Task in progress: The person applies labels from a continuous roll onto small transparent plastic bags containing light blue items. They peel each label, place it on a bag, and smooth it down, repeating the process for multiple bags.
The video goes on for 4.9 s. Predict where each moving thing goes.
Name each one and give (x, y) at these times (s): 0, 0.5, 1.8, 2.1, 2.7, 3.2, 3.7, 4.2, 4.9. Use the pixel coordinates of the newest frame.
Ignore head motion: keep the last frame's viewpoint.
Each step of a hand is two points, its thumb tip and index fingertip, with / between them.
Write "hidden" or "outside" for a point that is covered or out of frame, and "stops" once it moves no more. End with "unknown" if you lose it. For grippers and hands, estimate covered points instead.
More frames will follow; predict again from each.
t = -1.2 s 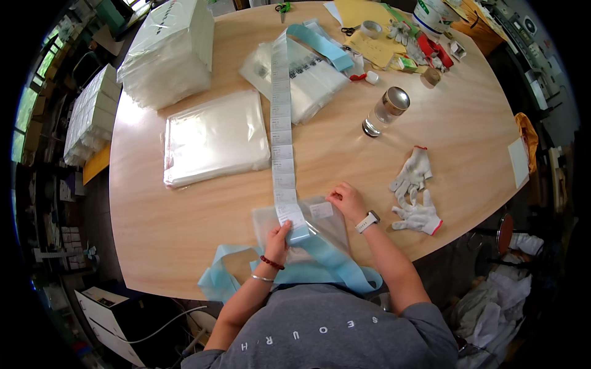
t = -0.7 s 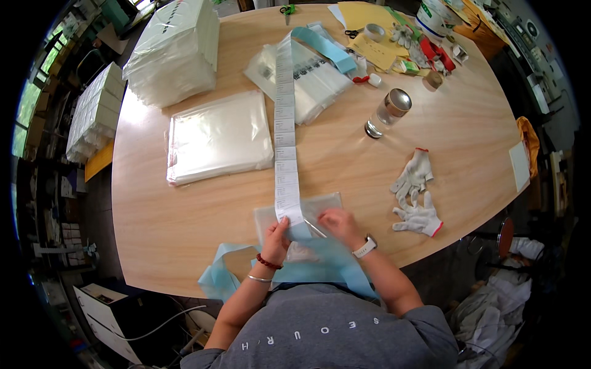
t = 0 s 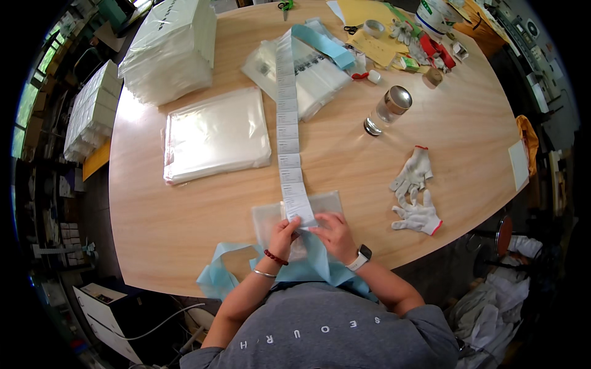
long strip of white labels on blue backing: (291, 173) (285, 170) (285, 170) (296, 171) (292, 172) (277, 170) (277, 170) (278, 170) (291, 172)
small white printed label: (305, 222) (327, 210) hidden hidden hidden hidden hidden hidden hidden
small white printed label: hidden (294, 218) (292, 215) (303, 219) (305, 219) (326, 210) (323, 209) hidden hidden
small transparent plastic bag: (309, 218) (309, 218) (309, 234) hidden hidden hidden hidden hidden hidden
small transparent plastic bag: hidden hidden (312, 216) (312, 216) (312, 216) (312, 216) (313, 219) (313, 230) hidden
right hand: (319, 233)/(313, 227) (335, 204)/(335, 201) (312, 238)/(310, 234) (314, 225)/(314, 212) (316, 231)/(312, 223) (334, 205)/(333, 202) (329, 199)/(335, 184) (324, 217)/(325, 216) (318, 233)/(311, 224)

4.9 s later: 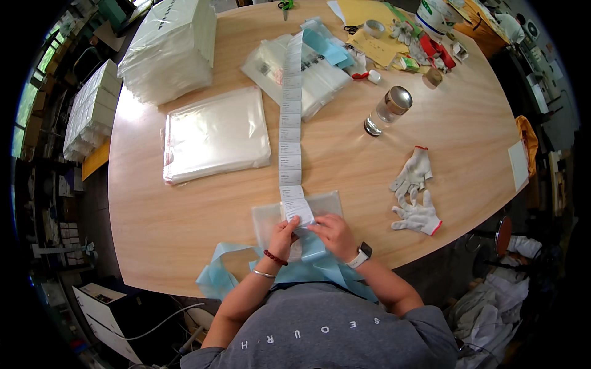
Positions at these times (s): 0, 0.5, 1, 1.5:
small white printed label: (304, 221) (324, 211) (321, 210) hidden
small transparent plastic bag: (311, 217) (311, 217) (313, 220) (313, 232)
left hand: (294, 218)/(302, 220) (285, 219)/(292, 221) (286, 220)/(291, 226) (284, 219)/(292, 219)
right hand: (317, 234)/(310, 224) (332, 206)/(331, 203) (328, 200)/(332, 188) (321, 216)/(323, 216)

